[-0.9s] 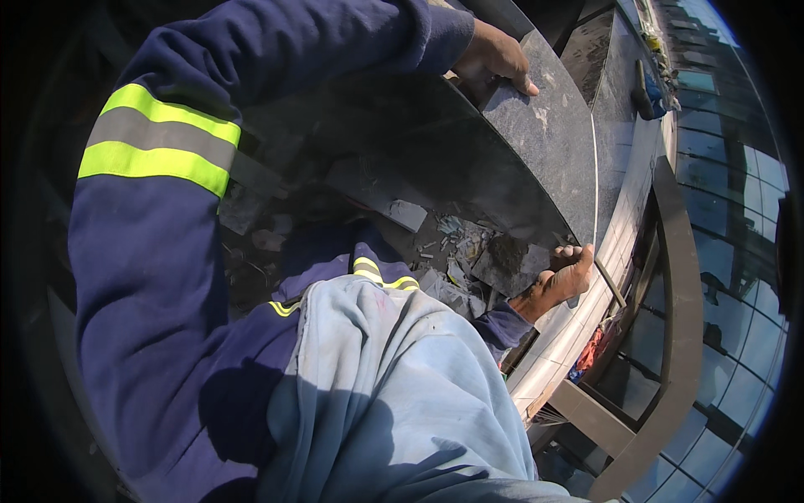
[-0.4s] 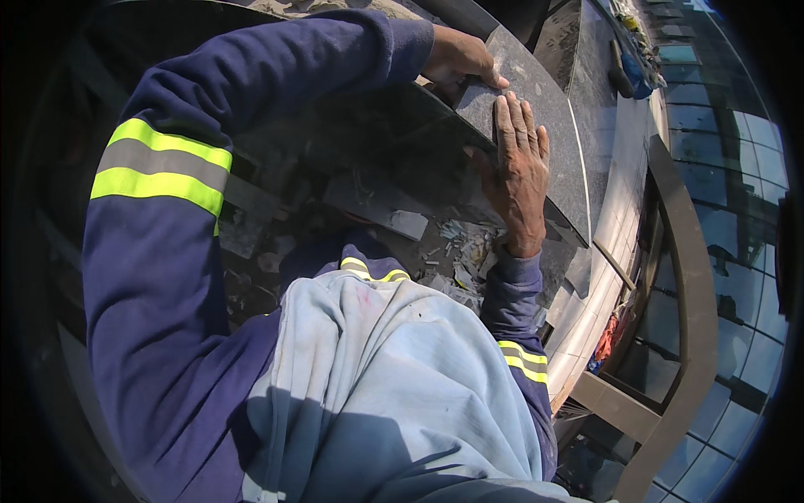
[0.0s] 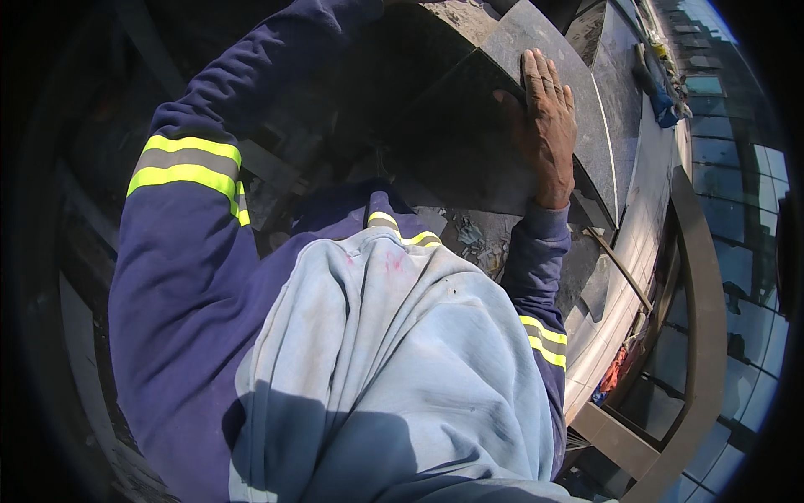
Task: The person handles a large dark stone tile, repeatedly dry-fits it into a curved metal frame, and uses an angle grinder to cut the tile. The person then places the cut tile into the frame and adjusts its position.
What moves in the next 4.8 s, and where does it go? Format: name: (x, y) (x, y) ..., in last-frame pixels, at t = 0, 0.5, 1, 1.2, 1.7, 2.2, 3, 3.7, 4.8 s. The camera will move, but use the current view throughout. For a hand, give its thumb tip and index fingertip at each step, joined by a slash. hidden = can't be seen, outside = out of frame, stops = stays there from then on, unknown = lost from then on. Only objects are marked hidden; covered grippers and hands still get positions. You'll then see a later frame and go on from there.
dark speckled stone tile with an angled cut: (553, 94) (558, 145) (639, 150) (662, 153) (642, 132) (629, 124) (633, 124) (618, 125) (631, 65)
left hand: outside (459, 84)/(464, 74) (567, 74)/(548, 61) (610, 43)/(579, 35) (622, 81)/(599, 54) (639, 98)/(649, 69) (647, 145)/(643, 113) (599, 49)/(570, 49) outside
right hand: (495, 92)/(527, 51) (501, 134)/(529, 97) (606, 210)/(631, 196) (640, 234)/(650, 224) (645, 213)/(653, 195) (646, 213)/(651, 198) (653, 210)/(668, 182) (644, 246)/(631, 236) (656, 178)/(645, 159)

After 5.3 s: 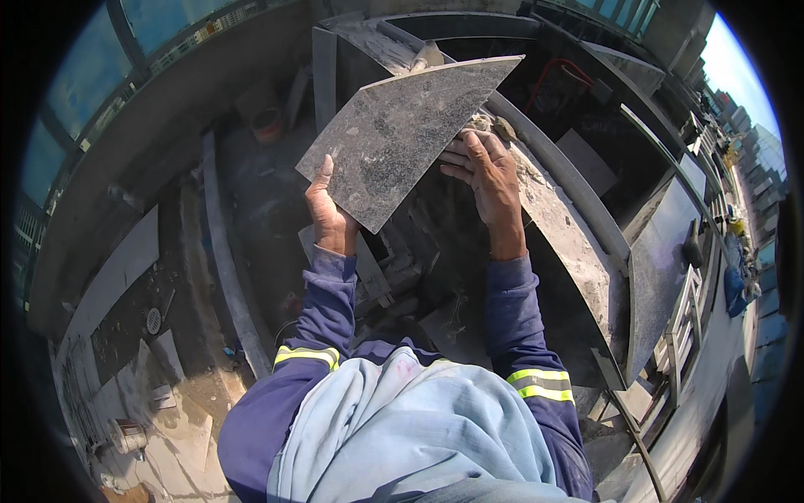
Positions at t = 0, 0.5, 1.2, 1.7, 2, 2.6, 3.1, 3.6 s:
dark speckled stone tile with an angled cut: (396, 132) (362, 37) (374, 38) (375, 37) (382, 40) (403, 37) (459, 54) (459, 54)
dark polished stone tile with a pointed end: (656, 270) (656, 270) (656, 270) (656, 270) (656, 270) (656, 270) (656, 270) (652, 289)
left hand: (326, 156)/(337, 147) (332, 35)/(332, 39) (344, 33)/(344, 35) (343, 31)/(347, 34) (350, 46)/(352, 44) (370, 38)/(368, 43) (617, 173)/(616, 191) (670, 276)/(653, 275)
right hand: (469, 146)/(460, 143) (432, 230)/(428, 229) (432, 198)/(428, 197) (424, 197)/(422, 193) (456, 206)/(453, 199) (554, 255)/(559, 241) (671, 332)/(667, 337) (680, 322)/(682, 320)

